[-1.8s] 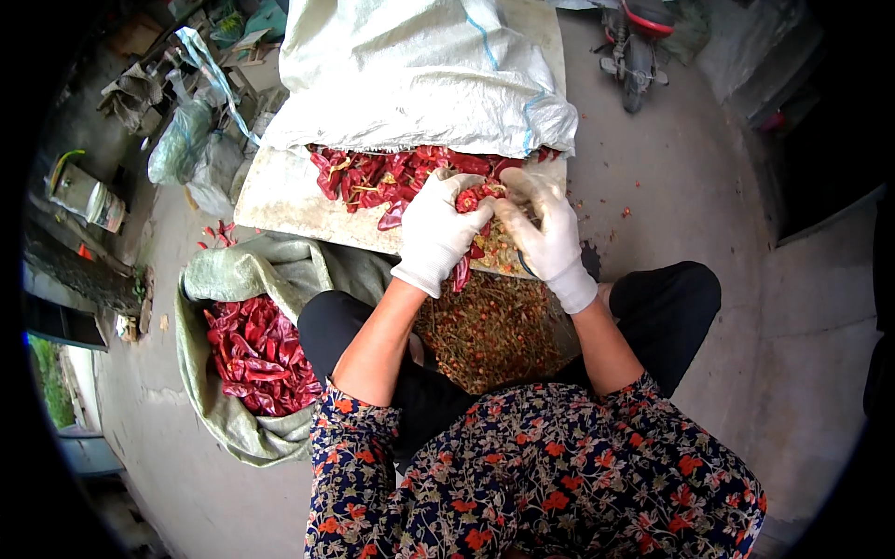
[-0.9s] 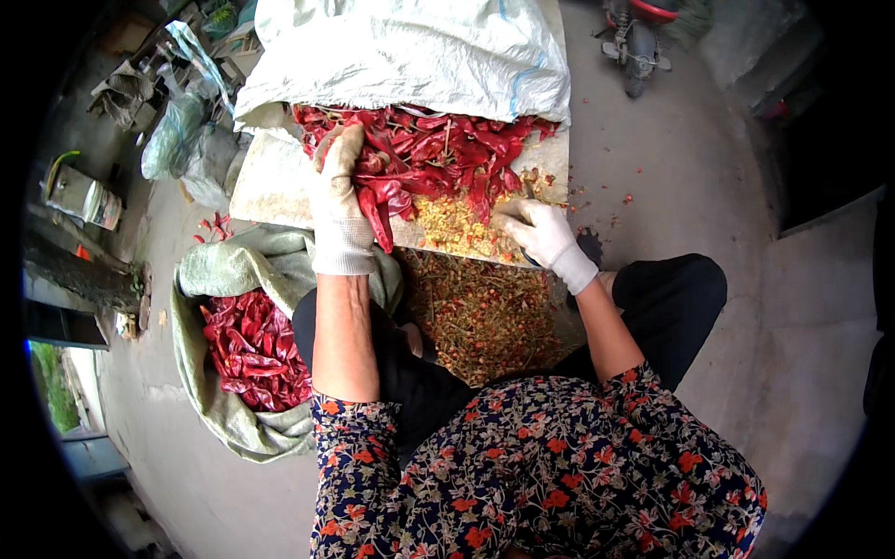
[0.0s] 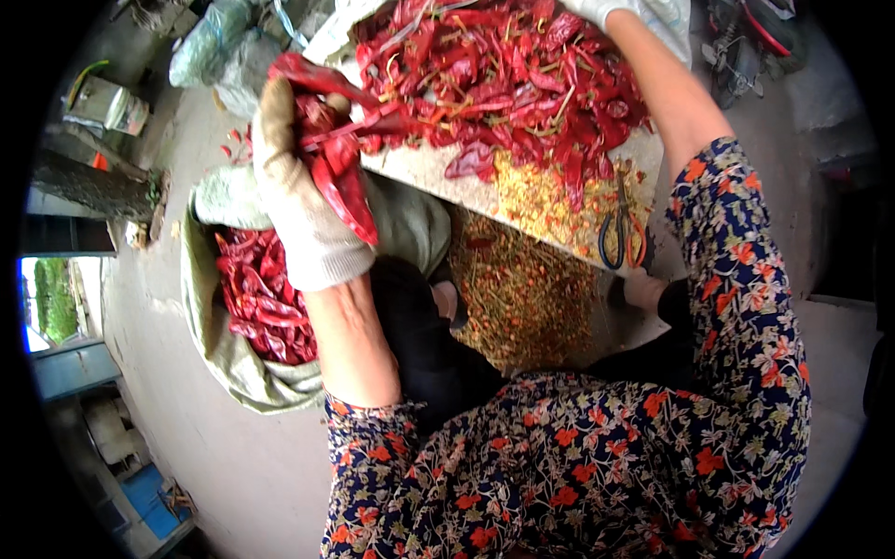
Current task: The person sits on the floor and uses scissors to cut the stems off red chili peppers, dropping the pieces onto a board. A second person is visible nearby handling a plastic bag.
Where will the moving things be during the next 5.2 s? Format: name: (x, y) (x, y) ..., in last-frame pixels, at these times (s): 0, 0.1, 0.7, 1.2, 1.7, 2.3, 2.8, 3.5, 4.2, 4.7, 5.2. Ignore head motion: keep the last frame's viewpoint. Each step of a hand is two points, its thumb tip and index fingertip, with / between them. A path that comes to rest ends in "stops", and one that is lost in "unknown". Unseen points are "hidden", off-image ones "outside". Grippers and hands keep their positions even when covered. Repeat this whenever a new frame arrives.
white woven sack: (636, 21) (654, 34) outside stops
bunch of long red chili peppers: (324, 137) (320, 144) (312, 146) (331, 142) (212, 292) hidden hidden hidden hidden hidden hidden
short red chili pepper: (480, 243) (480, 243) hidden hidden (532, 303) (634, 430) (632, 459) (286, 109) hidden hidden hidden
small handful of red chili peppers: hidden hidden hidden hidden hidden hidden hidden hidden (503, 218) (563, 217) (581, 231)
left hand: (260, 99)/(281, 81) (260, 96)/(277, 78) (241, 108)/(265, 83) (274, 103)/(290, 83) (235, 291)/(202, 287) (557, 302)/(527, 249) (552, 314)/(551, 288) (311, 113)/(305, 102) (531, 221)/(528, 205) (578, 222)/(580, 196) (603, 239)/(597, 211)
right hand: outside outside (479, 267)/(475, 256) (491, 268)/(489, 263) (529, 283)/(528, 248) (557, 299)/(571, 244) (567, 314)/(572, 291) (554, 291)/(553, 278) (564, 274)/(587, 221) (591, 232)/(601, 201) (652, 205)/(642, 206)

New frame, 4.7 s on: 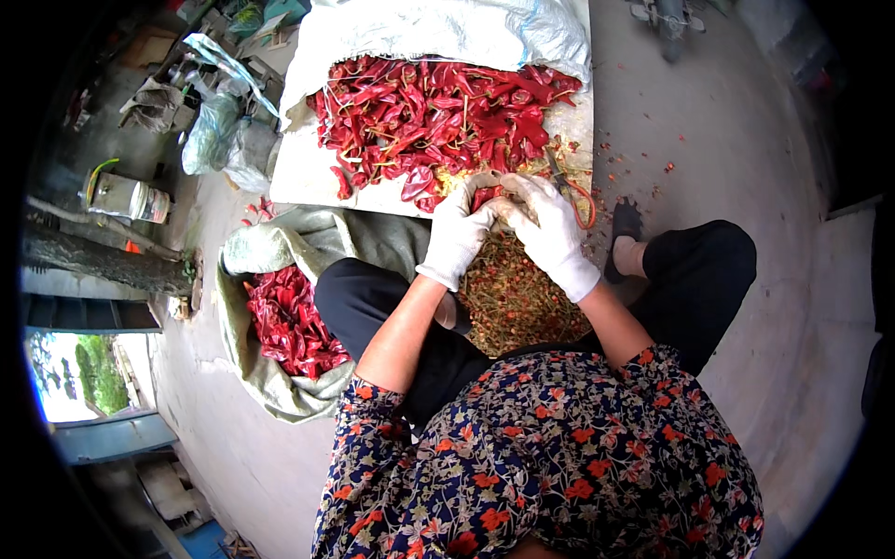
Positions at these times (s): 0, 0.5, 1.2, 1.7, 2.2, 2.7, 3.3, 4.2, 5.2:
scissors with blue and orange handles: (566, 189) (565, 197) (564, 208) (544, 230) (531, 241) (562, 219) (560, 226) (542, 237) (526, 245)
small handful of red chili peppers: (484, 200) (498, 206) (412, 178) (473, 209) (474, 214) (387, 198) (420, 198) (445, 192) (475, 218)
left hand: (500, 201)/(498, 179) (516, 206)/(513, 187) (425, 170)/(425, 159) (485, 207)/(480, 193) (495, 213)/(485, 198) (407, 191)/(390, 180) (435, 201)/(422, 192) (466, 196)/(447, 180) (505, 217)/(499, 206)
right hand: (509, 204)/(512, 177) (561, 164)/(550, 169) (568, 222)/(578, 185) (538, 229)/(542, 195) (527, 233)/(527, 204) (567, 212)/(537, 206) (545, 214)/(537, 202) (532, 227)/(537, 200) (527, 240)/(527, 208)

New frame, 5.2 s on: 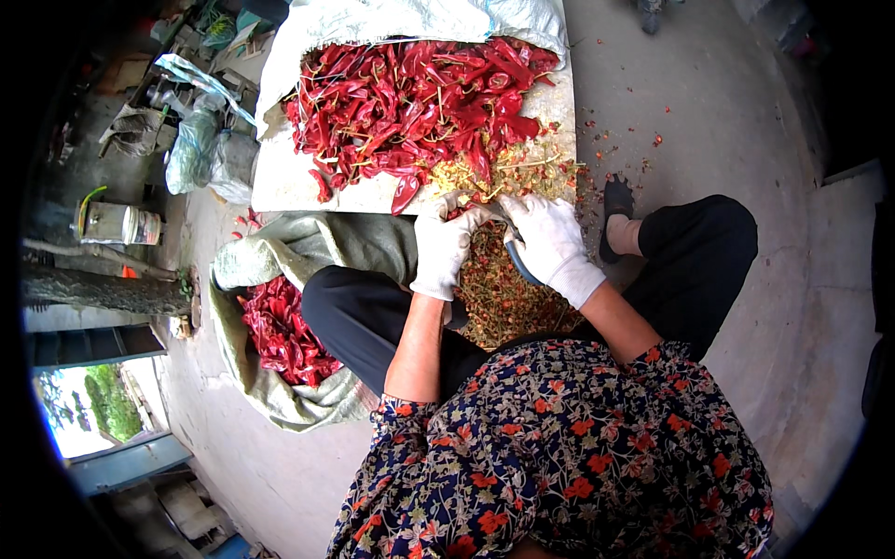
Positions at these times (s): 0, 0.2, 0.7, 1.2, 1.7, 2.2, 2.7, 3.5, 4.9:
scissors with blue and orange handles: (510, 235) (509, 237) (532, 219) (514, 229) (524, 243) (552, 211) (542, 211) (512, 233) (564, 205)
small handful of red chili peppers: (454, 212) (459, 206) (405, 191) (451, 207) (464, 212) (464, 222) (411, 179) (466, 210) hidden
left hand: (485, 209)/(478, 197) (487, 207)/(480, 198) (417, 190)/(398, 191) (459, 200)/(450, 191) (480, 211)/(468, 197) (477, 222)/(472, 215) (421, 191)/(414, 165) (481, 210)/(470, 198) (302, 211)/(301, 194)
right hand: (511, 230)/(509, 196) (512, 227)/(512, 199) (521, 206)/(505, 197) (515, 221)/(516, 193) (504, 238)/(496, 241) (561, 184)/(535, 181) (536, 195)/(520, 184) (512, 229)/(513, 203) (555, 185)/(542, 177)

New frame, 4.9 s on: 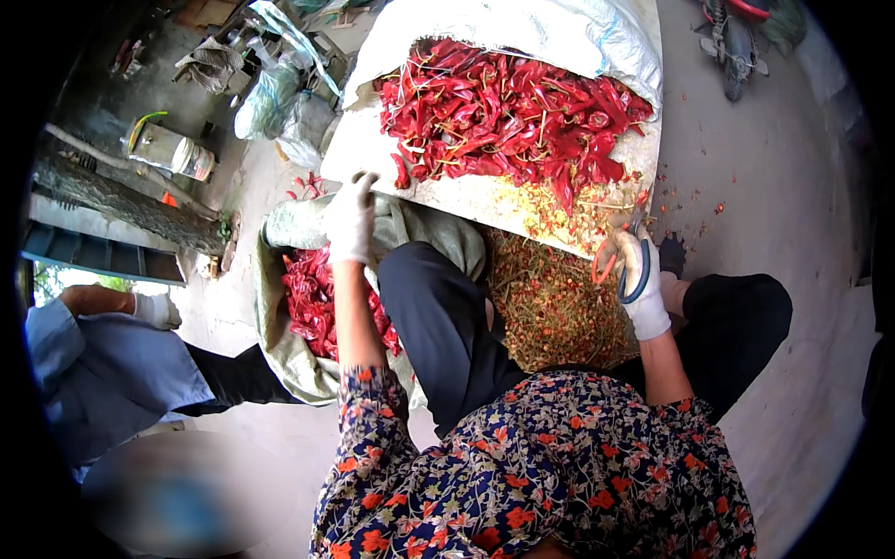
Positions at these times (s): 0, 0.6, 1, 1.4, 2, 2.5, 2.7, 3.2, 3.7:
scissors with blue and orange handles: (628, 252) (605, 258) (603, 269) (587, 263) (598, 291) (642, 218) (616, 201) (604, 213) (604, 213)
red chili pepper: hidden (463, 186) (542, 210) (543, 224) (556, 229) (503, 301) (406, 312) hidden hidden
left hand: (370, 195)/(373, 178) (485, 205)/(468, 178) (557, 223)/(548, 204) (551, 235)/(542, 226) (561, 244)/(556, 217) (508, 308)/(498, 288) (418, 318)/(397, 303) (352, 337)/(347, 331) (370, 315)/(362, 307)
right hand: (624, 231)/(612, 221) (599, 242)/(609, 210) (606, 257)/(614, 223) (587, 262)/(591, 227) (606, 274)/(561, 283) (637, 192)/(634, 196) (609, 203)/(628, 194) (629, 191)/(628, 173) (755, 236)/(753, 218)

